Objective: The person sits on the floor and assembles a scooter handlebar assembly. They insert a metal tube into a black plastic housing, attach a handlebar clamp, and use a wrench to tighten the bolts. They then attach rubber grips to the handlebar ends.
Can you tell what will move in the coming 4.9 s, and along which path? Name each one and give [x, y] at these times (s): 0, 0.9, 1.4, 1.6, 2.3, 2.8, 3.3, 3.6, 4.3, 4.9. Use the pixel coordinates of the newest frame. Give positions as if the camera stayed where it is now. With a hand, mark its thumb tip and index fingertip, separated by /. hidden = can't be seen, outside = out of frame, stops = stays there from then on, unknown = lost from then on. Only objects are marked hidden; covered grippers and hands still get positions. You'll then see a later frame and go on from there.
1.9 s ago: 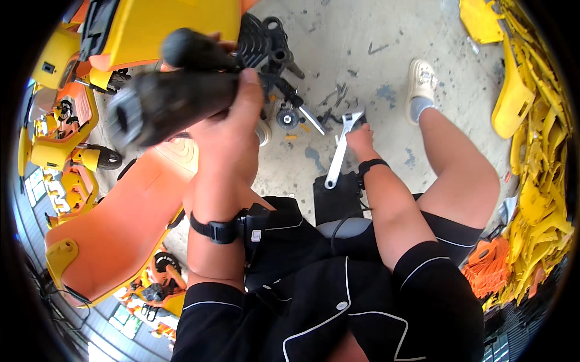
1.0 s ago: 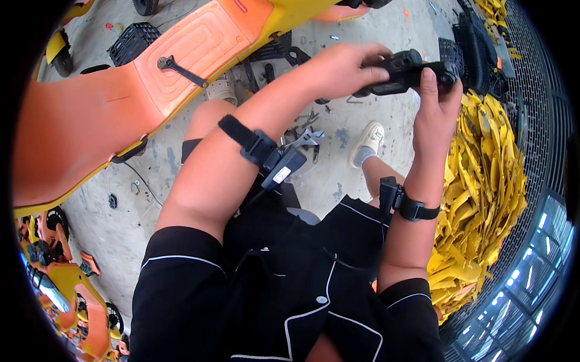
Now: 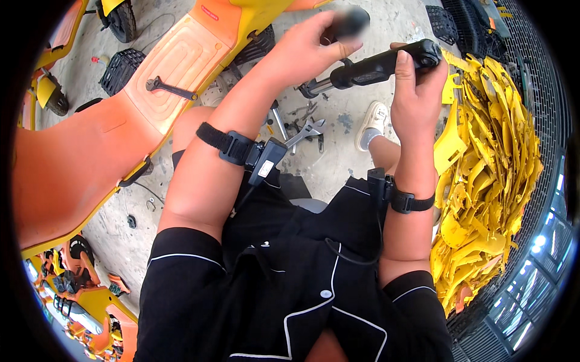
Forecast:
black fork leg with chrome tube: [379, 68] [371, 85] [375, 80] [375, 79] [372, 79] [368, 76] [364, 78] [366, 78] [370, 74] [347, 96]
black-handled screwdriver: [344, 25] [328, 30] [334, 31] [336, 30] [336, 29] [339, 29] [331, 28] [338, 28] [329, 30] [339, 35]
black metal fork clamp bracket: [308, 89] [311, 91] [318, 91] [319, 93] hidden hidden [312, 95] [312, 96] [313, 99] [297, 95]
left hand: [358, 48]/[349, 31] [345, 42]/[334, 29] [356, 41]/[340, 38] [364, 41]/[346, 40] [362, 40]/[348, 39] [364, 42]/[351, 32] [355, 38]/[357, 12] [362, 42]/[345, 29] [352, 44]/[344, 36] [363, 51]/[351, 24]
right hand: [402, 53]/[413, 50] [379, 68]/[390, 63] [380, 60]/[391, 59] [379, 56]/[392, 55] [378, 56]/[391, 55] [378, 46]/[387, 51] [367, 60]/[383, 55] [384, 44]/[394, 53] [374, 57]/[389, 40] [345, 109]/[362, 79]

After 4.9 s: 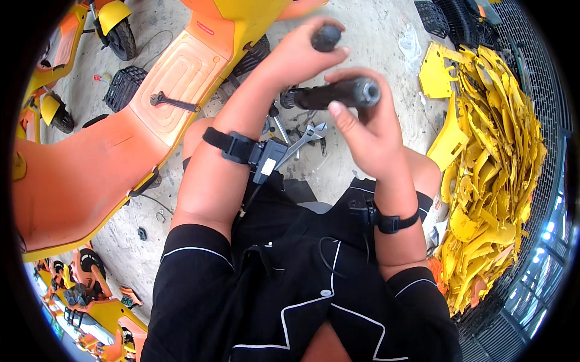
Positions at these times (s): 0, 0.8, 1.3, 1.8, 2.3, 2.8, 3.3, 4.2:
black fork leg with chrome tube: [333, 94] [307, 59] [279, 56] [314, 80] [312, 80] [307, 68] [304, 62] [313, 67]
black-handled screwdriver: [324, 39] [352, 38] [342, 65] [383, 80] hidden hidden hidden hidden
black metal fork clamp bracket: [289, 98] [322, 68] [329, 77] [336, 86] stops
left hand: [349, 51]/[336, 28] [327, 73]/[319, 60] [311, 58]/[307, 52] [335, 91]/[335, 82] [335, 81]/[336, 72] [331, 73]/[329, 63] [334, 71]/[325, 54] [349, 85]/[328, 55]
right hand: [333, 106]/[346, 77] [348, 49]/[368, 34] [354, 50]/[343, 70] [404, 54]/[394, 76] [372, 43]/[357, 65] [371, 30]/[358, 49] [377, 28]/[365, 40] [366, 18]/[355, 34]

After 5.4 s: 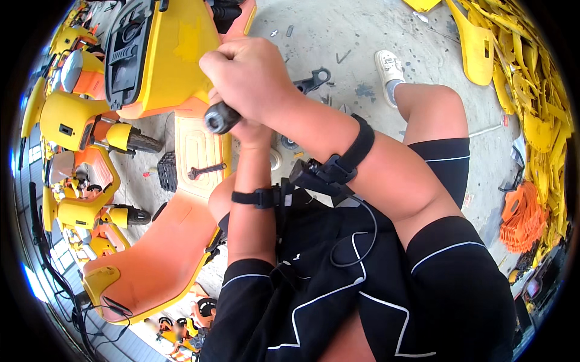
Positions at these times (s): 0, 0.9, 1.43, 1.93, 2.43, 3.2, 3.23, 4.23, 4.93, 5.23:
black fork leg with chrome tube: [225, 116] [228, 114] [201, 123] [223, 138] [290, 161] [291, 155] [291, 155] [271, 139] [201, 114] [196, 109]
black-handled screwdriver: hidden [333, 35] [343, 91] [346, 114] hidden hidden hidden hidden hidden [346, 119]
black metal fork clamp bracket: [308, 84] [308, 84] [285, 86] [294, 93] [312, 105] [310, 101] [310, 101] [306, 99] [288, 92] [282, 91]
left hand: [253, 90]/[236, 84] [250, 101]/[230, 93] [216, 99]/[204, 103] [243, 112]/[227, 116] [316, 170]/[305, 160] [316, 156]/[305, 149] [316, 155]/[305, 148] [296, 139]/[278, 126] [211, 92]/[204, 92] [213, 82]/[204, 87]
right hand: [213, 59]/[216, 77] outside/[333, 12] [312, 72]/[320, 81] [313, 86]/[324, 96] [328, 102]/[345, 103] [327, 96]/[345, 97] [328, 96]/[345, 97] [325, 100]/[345, 104] [307, 98]/[329, 106] [317, 81]/[330, 95]

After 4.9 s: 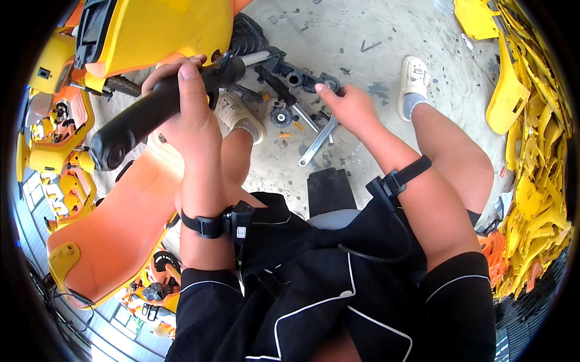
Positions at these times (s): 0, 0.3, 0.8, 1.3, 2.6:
black fork leg with chrome tube: [168, 100] [164, 88] [161, 66] [177, 54] [152, 91]
black-handled screwdriver: hidden [354, 125] [374, 118] [372, 135] [372, 104]
left hand: [186, 68]/[178, 65] [194, 52]/[180, 56] [196, 37]/[193, 34] [214, 33]/[204, 29] [175, 64]/[168, 59]
right hand: [318, 88]/[339, 101] [336, 71]/[344, 90] [379, 73]/[373, 85] [362, 104]/[369, 103] [374, 67]/[374, 67]

